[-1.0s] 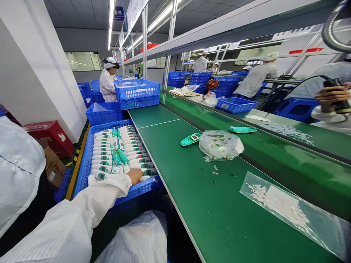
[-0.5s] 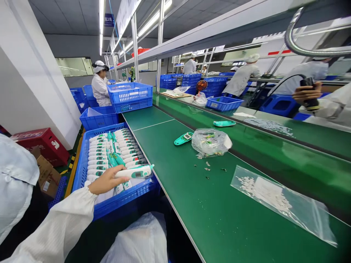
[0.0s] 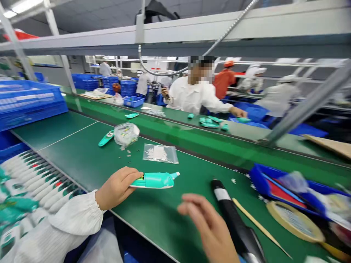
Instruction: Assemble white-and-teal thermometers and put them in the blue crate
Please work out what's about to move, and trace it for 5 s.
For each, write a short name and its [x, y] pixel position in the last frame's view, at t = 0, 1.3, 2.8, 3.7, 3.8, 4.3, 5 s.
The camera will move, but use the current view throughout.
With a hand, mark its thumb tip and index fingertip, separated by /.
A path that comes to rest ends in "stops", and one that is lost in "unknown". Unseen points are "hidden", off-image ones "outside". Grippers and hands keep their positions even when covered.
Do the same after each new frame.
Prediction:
white-and-teal thermometer: [154, 180] [189, 179] [188, 180] [187, 180] [189, 182] [198, 177] [213, 168]
black electric screwdriver: [236, 223] [270, 230] [284, 222] stops
left hand: [135, 183]/[144, 175] [180, 183]/[186, 176] [189, 192]/[189, 177] [188, 190]/[188, 177] [192, 193]/[189, 182] [175, 158]/[176, 161] [199, 179]/[193, 173]
right hand: [197, 200]/[187, 188] [282, 248]/[263, 213] [197, 172]/[196, 163] [198, 170]/[197, 165] [200, 170]/[196, 165] [211, 167]/[213, 178] [228, 166]/[227, 178]

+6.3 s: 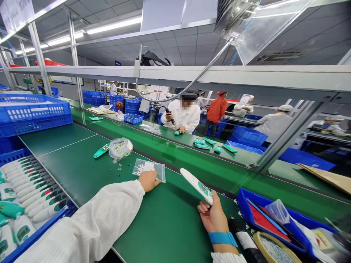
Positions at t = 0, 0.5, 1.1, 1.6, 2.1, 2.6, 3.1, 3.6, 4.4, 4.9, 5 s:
white-and-teal thermometer: [197, 186] [197, 186] [197, 187] [196, 186] [192, 186] [194, 189] [193, 188] [181, 198] [171, 211] stops
black electric screwdriver: [248, 246] [248, 246] [248, 246] hidden hidden hidden hidden hidden outside outside [284, 246]
clear zip bag of small white parts: [149, 169] [148, 168] [147, 167] [109, 151] [81, 165] [86, 166] stops
left hand: [160, 181]/[158, 176] [164, 182]/[160, 181] [167, 181]/[165, 180] [100, 130]/[100, 132] [108, 161]/[108, 158] [142, 157]/[140, 154] [140, 160]/[139, 156] [173, 203]/[181, 183] [173, 195]/[183, 212] [170, 194]/[181, 210] [170, 194]/[181, 211]
right hand: [211, 188]/[211, 199] [210, 188]/[210, 198] [209, 188]/[211, 198] [205, 185]/[208, 197] [203, 184]/[205, 195] [207, 186]/[207, 199] [205, 186]/[205, 197] unknown

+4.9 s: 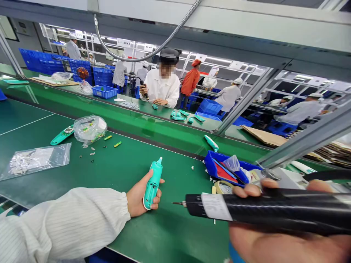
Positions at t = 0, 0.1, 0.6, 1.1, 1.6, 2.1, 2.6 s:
black electric screwdriver: [280, 211] [264, 203] [222, 183] [226, 187] [253, 205] [258, 216] [228, 211]
left hand: [153, 169]/[164, 181] [153, 169]/[164, 181] [153, 170]/[161, 187] [155, 171]/[162, 187] [158, 173]/[165, 186] [163, 185]/[160, 180] [163, 184]/[159, 179]
right hand: outside/[301, 173] [343, 218]/[277, 169] [254, 190]/[221, 158] [257, 198]/[203, 169] [306, 235]/[228, 174] [307, 243]/[243, 172] [285, 259]/[210, 189]

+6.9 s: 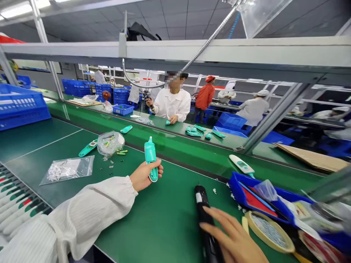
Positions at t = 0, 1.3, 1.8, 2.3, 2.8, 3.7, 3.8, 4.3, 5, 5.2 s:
white-and-teal thermometer: [151, 159] [162, 172] [105, 157] [87, 169] [87, 169] [88, 170] [87, 170] [94, 169] [86, 156] [100, 153]
black electric screwdriver: [207, 226] [201, 200] stops
green-and-yellow battery: [121, 154] [121, 154] [121, 154] [121, 154] [105, 166] [120, 153] stops
left hand: [161, 160]/[160, 163] [171, 178]/[168, 175] [119, 158]/[117, 159] [98, 165]/[98, 168] [97, 165]/[98, 168] [97, 165]/[98, 168] [97, 166]/[98, 168] [103, 165]/[103, 166] [97, 155]/[95, 156] [109, 154]/[106, 154]
right hand: [214, 229]/[199, 217] [163, 192]/[164, 202] [139, 177]/[137, 173] [114, 166]/[116, 167] [111, 169]/[112, 167] [119, 151]/[120, 155] [119, 152]/[120, 156] [120, 155]/[121, 157] [114, 158]/[113, 158] [124, 152]/[125, 150]

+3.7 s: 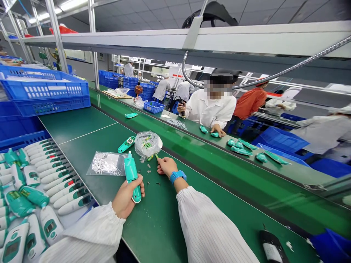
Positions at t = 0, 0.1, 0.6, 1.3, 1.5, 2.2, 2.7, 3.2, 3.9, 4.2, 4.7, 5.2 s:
white-and-teal thermometer: [132, 178] [131, 177] [137, 177] [128, 159] [141, 158] [139, 163] [141, 164] [145, 171] [184, 186] [212, 206] [219, 206] [217, 205]
green-and-yellow battery: [150, 158] [150, 158] [150, 158] [150, 158] [150, 158] [156, 166] [168, 170] stops
left hand: [143, 176]/[141, 177] [143, 176]/[141, 177] [147, 176]/[146, 176] [140, 161]/[136, 160] [151, 161]/[147, 160] [149, 164]/[148, 164] [152, 162]/[149, 165] [158, 171]/[155, 173] [174, 192]/[181, 184] [189, 213]/[196, 190] [166, 169]/[166, 167] [185, 177]/[183, 169]
right hand: [156, 158]/[156, 162] [156, 159]/[156, 163] [159, 164]/[158, 166] [154, 166]/[152, 166] [163, 161]/[163, 158] [154, 164]/[156, 164] [163, 164]/[163, 163] [168, 184]/[167, 183] [196, 193]/[185, 186] [221, 205]/[214, 210] [230, 203]/[222, 209] [225, 202]/[219, 208]

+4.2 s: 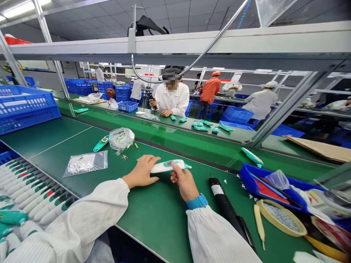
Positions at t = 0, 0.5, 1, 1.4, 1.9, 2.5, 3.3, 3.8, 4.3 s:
white-and-teal thermometer: [169, 167] [175, 166] [174, 166] [162, 154] [156, 158] [157, 161] [154, 159] [155, 163] [156, 165]
cream-handled pick tool: [259, 225] [259, 225] [259, 225] [259, 225] [259, 225] [259, 225] [252, 217] [204, 207] [172, 201]
left hand: [156, 178]/[159, 160] [139, 153]/[140, 152] [150, 153]/[150, 149] [165, 161]/[166, 163] [161, 156]/[162, 165] [162, 158]/[162, 167] [161, 161]/[158, 165] [162, 163]/[163, 165] [163, 167]/[164, 167]
right hand: [171, 162]/[171, 169] [180, 161]/[178, 168] [177, 161]/[176, 168] [173, 162]/[171, 160] [160, 174]/[157, 173] [159, 174]/[156, 175] [258, 226]/[259, 222] [194, 207]/[190, 200] [171, 203]/[166, 197]

